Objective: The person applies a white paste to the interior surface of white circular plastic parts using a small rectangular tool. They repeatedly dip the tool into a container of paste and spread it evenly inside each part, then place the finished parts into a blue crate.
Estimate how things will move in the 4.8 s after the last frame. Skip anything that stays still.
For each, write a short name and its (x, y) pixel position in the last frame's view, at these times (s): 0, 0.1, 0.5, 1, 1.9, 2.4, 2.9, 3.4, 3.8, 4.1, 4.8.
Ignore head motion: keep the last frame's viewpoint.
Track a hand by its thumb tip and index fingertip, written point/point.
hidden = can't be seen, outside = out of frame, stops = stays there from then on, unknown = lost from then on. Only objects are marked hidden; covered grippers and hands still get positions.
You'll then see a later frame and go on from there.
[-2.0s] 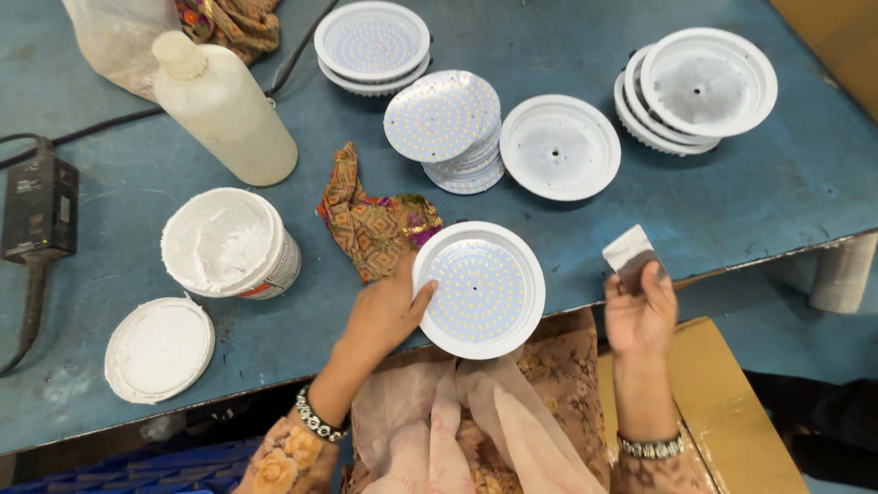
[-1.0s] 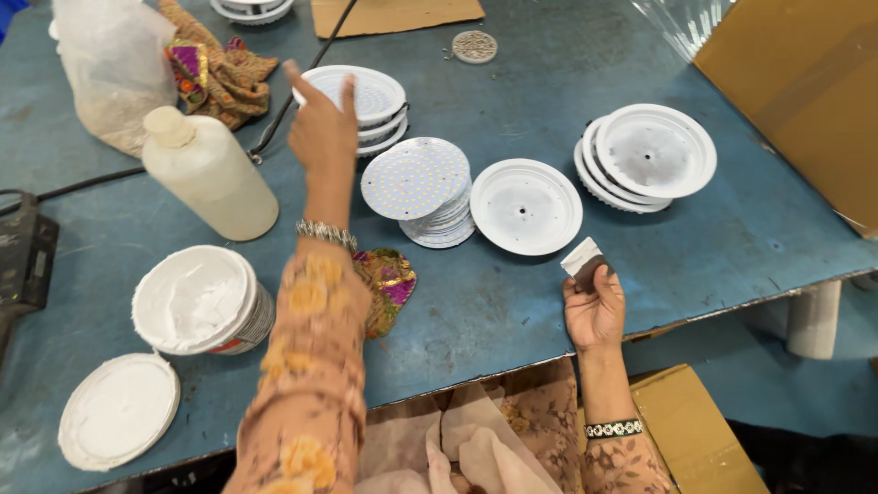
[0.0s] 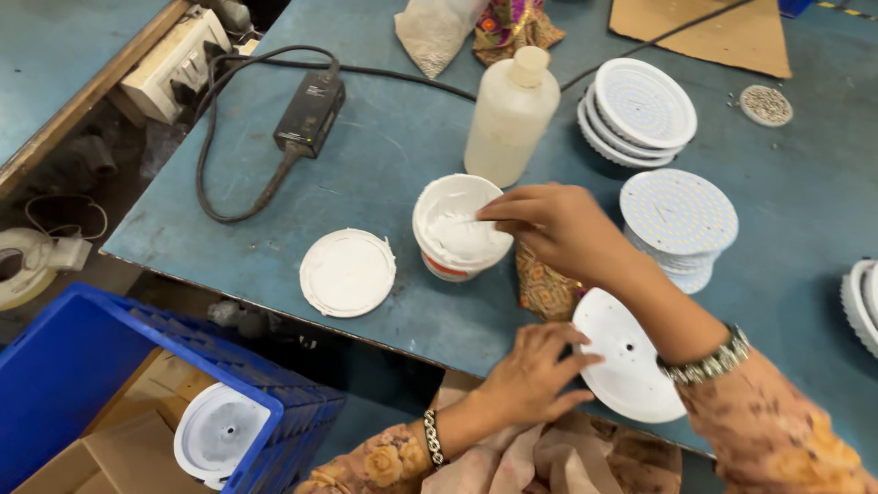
empty white round housing: (634, 351) (630, 346) (628, 346) (628, 346) (636, 343) (639, 351) (617, 337) (628, 349) stops
small rectangular metal scraper: (483, 220) (452, 211) (463, 216) (476, 223) (525, 227) (565, 181) (669, 334) (646, 311) (629, 316) (641, 328) (622, 393)
left hand: (587, 400)/(597, 359) (582, 398)/(593, 362) (578, 388)/(590, 364) (578, 389)/(590, 364) (577, 388)/(590, 366) (596, 395)/(594, 344) (587, 300)/(574, 282) (595, 306)/(595, 294) stops
right hand: (514, 232)/(488, 214) (468, 216)/(452, 209) (469, 233)/(452, 235) (513, 227)/(486, 210) (536, 215)/(525, 215) (592, 178)/(577, 165) (684, 341)/(674, 322) (656, 334)/(646, 310) (646, 344)/(630, 316) (666, 357)/(648, 331) (637, 425)/(626, 393)

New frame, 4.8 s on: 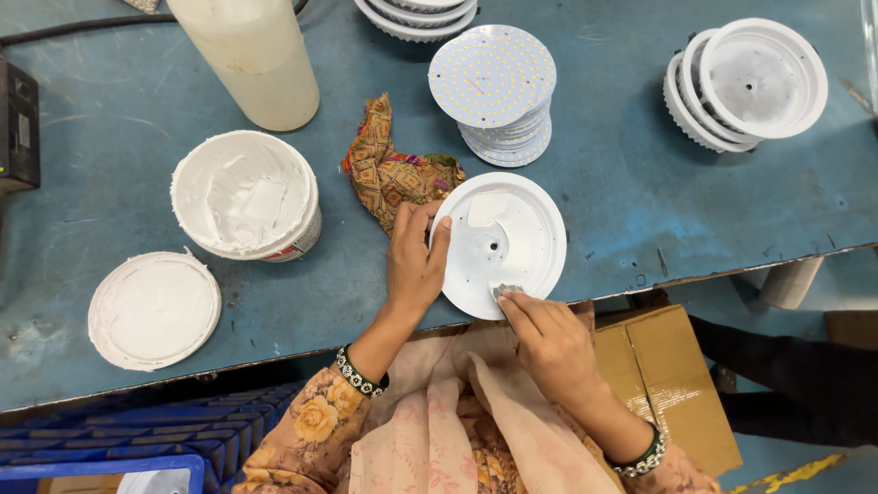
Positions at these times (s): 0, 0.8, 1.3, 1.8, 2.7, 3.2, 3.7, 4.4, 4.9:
small rectangular metal scraper: (506, 294) (508, 273) (456, 266) (501, 278) (502, 289) (547, 205) (535, 194) (533, 192) (502, 212)
left hand: (446, 222)/(445, 208) (446, 219)/(444, 207) (432, 214)/(437, 205) (431, 213)/(436, 204) (430, 212)/(436, 205) (449, 229)/(449, 210) (449, 226)/(449, 206) (445, 224)/(446, 203) (438, 221)/(442, 200)
right hand: (530, 316)/(509, 293) (536, 291)/(513, 271) (472, 300)/(448, 274) (535, 288)/(502, 274) (534, 312)/(504, 287) (549, 203)/(550, 190) (541, 190)/(540, 177) (538, 184)/(538, 172) (517, 212)/(510, 197)

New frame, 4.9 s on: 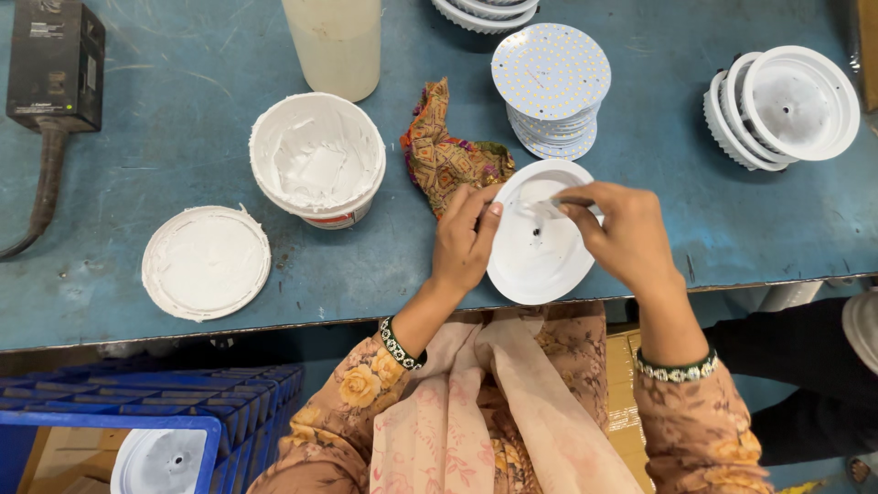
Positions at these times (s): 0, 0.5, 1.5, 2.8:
empty white round housing: (540, 232) (540, 232) (539, 226) (548, 212)
small rectangular metal scraper: (557, 204) (543, 185) (580, 240) (654, 226)
left hand: (497, 206)/(502, 186) (493, 203)/(498, 188) (482, 200)/(484, 191) (498, 239)/(473, 240)
right hand: (573, 206)/(567, 191) (562, 196)/(545, 181) (610, 254)/(603, 240) (671, 232)/(671, 221)

